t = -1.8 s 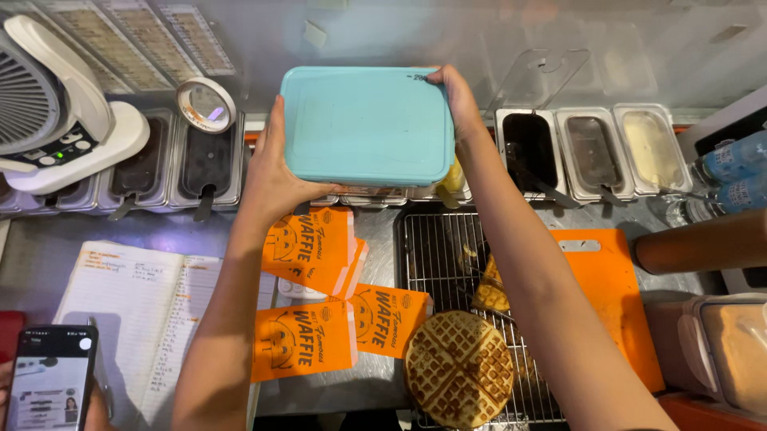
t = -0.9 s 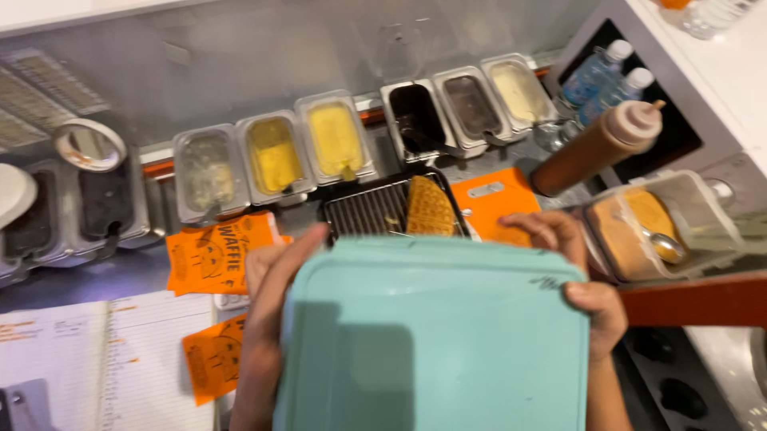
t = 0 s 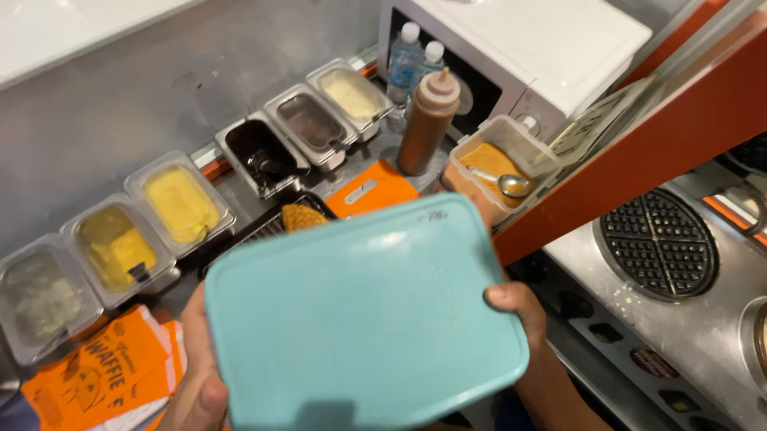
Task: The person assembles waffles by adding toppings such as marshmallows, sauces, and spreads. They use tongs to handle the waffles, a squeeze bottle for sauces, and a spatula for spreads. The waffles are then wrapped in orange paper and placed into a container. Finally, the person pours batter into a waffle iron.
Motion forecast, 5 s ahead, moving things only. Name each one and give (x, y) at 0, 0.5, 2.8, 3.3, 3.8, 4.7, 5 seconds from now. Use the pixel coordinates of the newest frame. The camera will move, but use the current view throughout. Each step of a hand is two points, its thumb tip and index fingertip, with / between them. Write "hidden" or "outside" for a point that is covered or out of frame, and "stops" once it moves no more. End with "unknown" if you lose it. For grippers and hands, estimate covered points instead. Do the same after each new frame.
teal-lidded plastic container: (366, 317) (394, 136) hidden hidden hidden hidden hidden
left hand: (235, 355)/(232, 269) (270, 169)/(265, 116) unknown
right hand: (498, 295)/(452, 281) (586, 171)/(546, 120) (347, 270)/(334, 265) (322, 274)/(308, 268) (312, 273)/(299, 270) (249, 348)/(228, 347) (221, 371)/(197, 369)

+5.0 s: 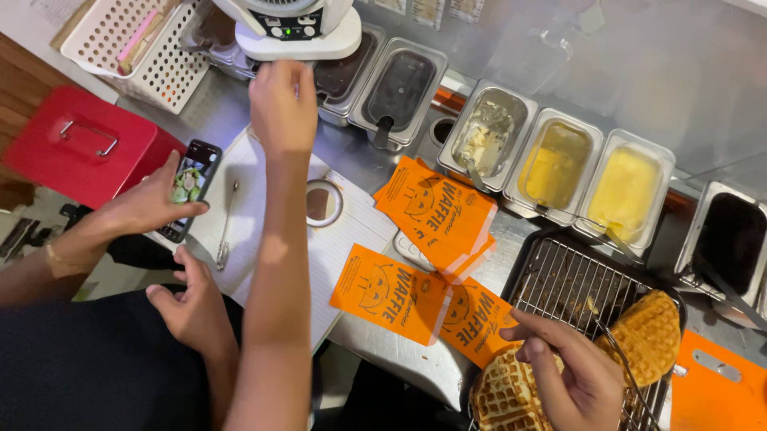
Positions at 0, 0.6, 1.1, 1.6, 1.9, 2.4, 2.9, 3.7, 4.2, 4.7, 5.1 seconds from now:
steel pan of red jam: (342, 72) (342, 72) (342, 72) (351, 65) (349, 17) (647, 151) (638, 202) stops
clear plastic pan lid: (342, 67) (342, 67) (342, 67) (352, 59) (345, 15) (642, 144) (608, 174) stops
metal tongs: (617, 359) (617, 359) (617, 359) (617, 359) (617, 359) (617, 359) (617, 359) outside (691, 422) outside outside
folded filled waffle: (644, 338) (644, 338) (644, 338) (644, 338) (644, 338) (644, 338) (644, 338) (629, 343) (631, 313) (637, 343) (645, 320)
metal jam spatula: (321, 97) (321, 97) (321, 97) (311, 83) (303, 74) (586, 187) (599, 205) stops
left hand: (305, 73)/(301, 78) (337, 45)/(340, 33) (309, 84)/(294, 118) (310, 69)/(312, 75) (288, 53)/(289, 39) (572, 160)/(567, 170) (556, 182)/(557, 166) (494, 320)/(497, 323) (489, 328)/(494, 327) (496, 332)/(497, 332) (512, 344)/(512, 344)
right hand: (536, 339)/(526, 312) (503, 334)/(491, 309) (489, 307)/(483, 282) (477, 309)/(469, 283) (501, 325)/(492, 303) (555, 394)/(545, 367) outside outside (629, 406)/(610, 405) outside (658, 417)/(635, 406)

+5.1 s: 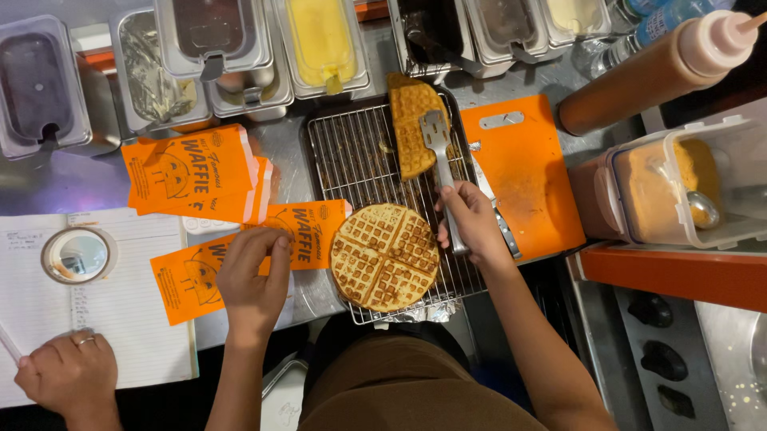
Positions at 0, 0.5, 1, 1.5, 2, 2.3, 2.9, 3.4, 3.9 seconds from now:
metal tongs: (443, 174) (460, 203) (455, 198) (440, 164) (444, 154) (460, 158) (443, 181) (456, 180) (463, 180)
folded filled waffle: (416, 126) (422, 147) (422, 147) (413, 129) (420, 126) (435, 130) (425, 157) (435, 157) (438, 152)
left hand: (282, 239)/(283, 239) (282, 244)/(280, 242) (282, 245)/(283, 243) (276, 249)/(278, 249) (278, 254)/(280, 253) (251, 254)/(252, 256) (260, 255)/(262, 256) (246, 253)/(245, 247) (297, 201)/(295, 198)
right hand: (447, 191)/(438, 195) (461, 234)/(474, 216) (453, 235)/(458, 212) (444, 180)/(440, 176) (443, 174)/(459, 151) (458, 183)/(458, 176) (462, 213)/(472, 193) (468, 210)/(477, 194) (475, 211)/(483, 196)

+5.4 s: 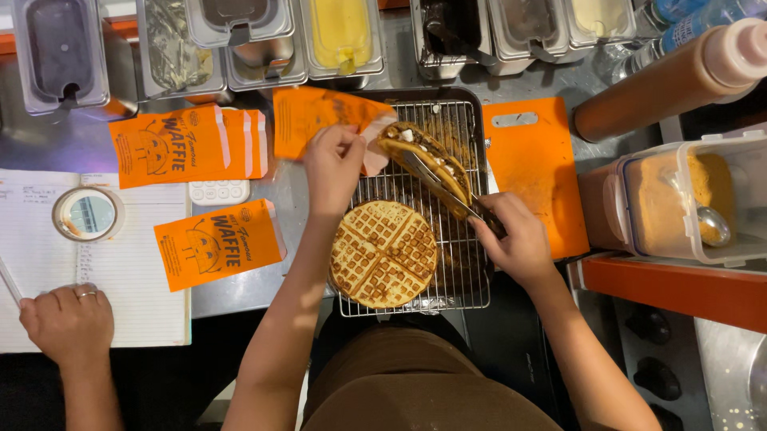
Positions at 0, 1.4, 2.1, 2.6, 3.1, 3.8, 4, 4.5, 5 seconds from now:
metal tongs: (453, 195) (403, 180) (413, 139) (403, 133) stops
folded filled waffle: (428, 165) (385, 188) (98, 167) hidden hidden (48, 144) (77, 131) (42, 140) hidden
orange paper waffle sleeve: (326, 125) (331, 180) (121, 190) (112, 241) (102, 209) (66, 190) (87, 176) (46, 170) hidden
left hand: (360, 137)/(355, 144) (308, 195)/(305, 141) (144, 207)/(166, 185) (80, 231)/(105, 199) (88, 228)/(111, 184) (64, 225)/(86, 190) (88, 214)/(92, 187) (21, 215)/(93, 168) (355, 233)/(359, 228)
right hand: (474, 221)/(482, 203) (413, 196)/(421, 157) (442, 156)/(444, 131) (517, 227)/(522, 218) (438, 284)/(436, 273) (484, 299)/(476, 305) (485, 292)/(478, 298) (536, 294)/(520, 284) (467, 251)/(470, 242)

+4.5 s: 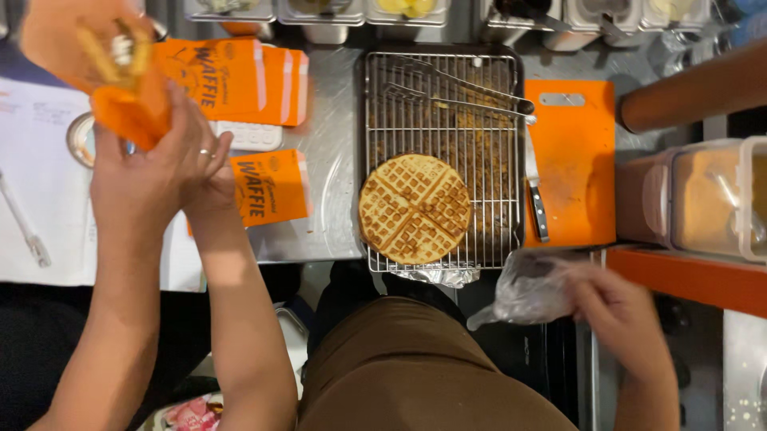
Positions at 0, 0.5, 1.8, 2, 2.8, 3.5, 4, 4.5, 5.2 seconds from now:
metal tongs: (461, 92) (461, 92) (461, 92) (461, 92) (461, 92) (461, 92) (461, 92) (461, 92) (494, 113)
round waffle: (415, 208) (415, 208) (415, 208) (415, 208) (415, 208) (415, 208) (415, 208) (415, 208) (430, 222)
left hand: (87, 126)/(158, 92) (408, 196)/(411, 193) (472, 244)/(485, 228) (455, 202)/(468, 178) (389, 151)/(444, 153) (292, 89)/(326, 86) (276, 119)/(309, 128) (322, 161)/(352, 166) (423, 201)/(413, 176)
right hand: (571, 284)/(555, 274) (529, 225)/(533, 216) (492, 232)/(505, 191) (454, 234)/(462, 197) (403, 232)/(412, 226) outside outside outside/(433, 1) (516, 155)/(526, 132)

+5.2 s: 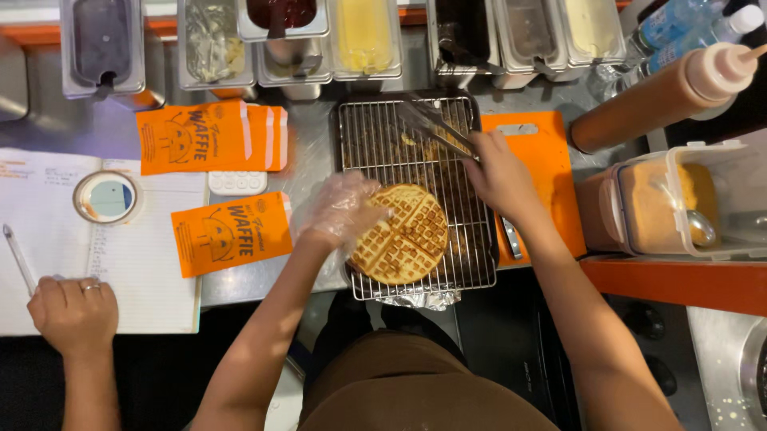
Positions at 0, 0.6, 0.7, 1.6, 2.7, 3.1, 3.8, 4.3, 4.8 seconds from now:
steel pan of red jam: (283, 14) (283, 14) (283, 14) outside outside stops
metal tongs: (443, 132) (423, 117) (403, 109) (454, 132) stops
round waffle: (398, 233) (395, 190) (393, 190) (392, 188) (392, 188) (392, 188) (392, 188) (392, 188) (415, 196)
metal jam spatula: (277, 24) (277, 24) (277, 24) (303, 11) outside stops
metal cream spatula: (198, 84) (198, 84) (198, 84) (198, 84) (193, 74) (223, 71) (213, 42) (314, 1) (459, 194)
left hand: (387, 214)/(378, 194) (409, 183)/(401, 144) (373, 154)/(367, 142) (244, 24)/(246, 24) (192, 75)/(201, 78) (187, 78)/(197, 77) (184, 86)/(193, 78) (256, 140)/(259, 139) (409, 190)/(412, 167)
right hand: (465, 165)/(470, 143) (441, 132)/(443, 104) (412, 106)/(410, 82) outside (226, 51)/(229, 52) (238, 53)/(235, 59) (222, 9)/(220, 9) outside/(378, 2) (489, 220)/(484, 205)

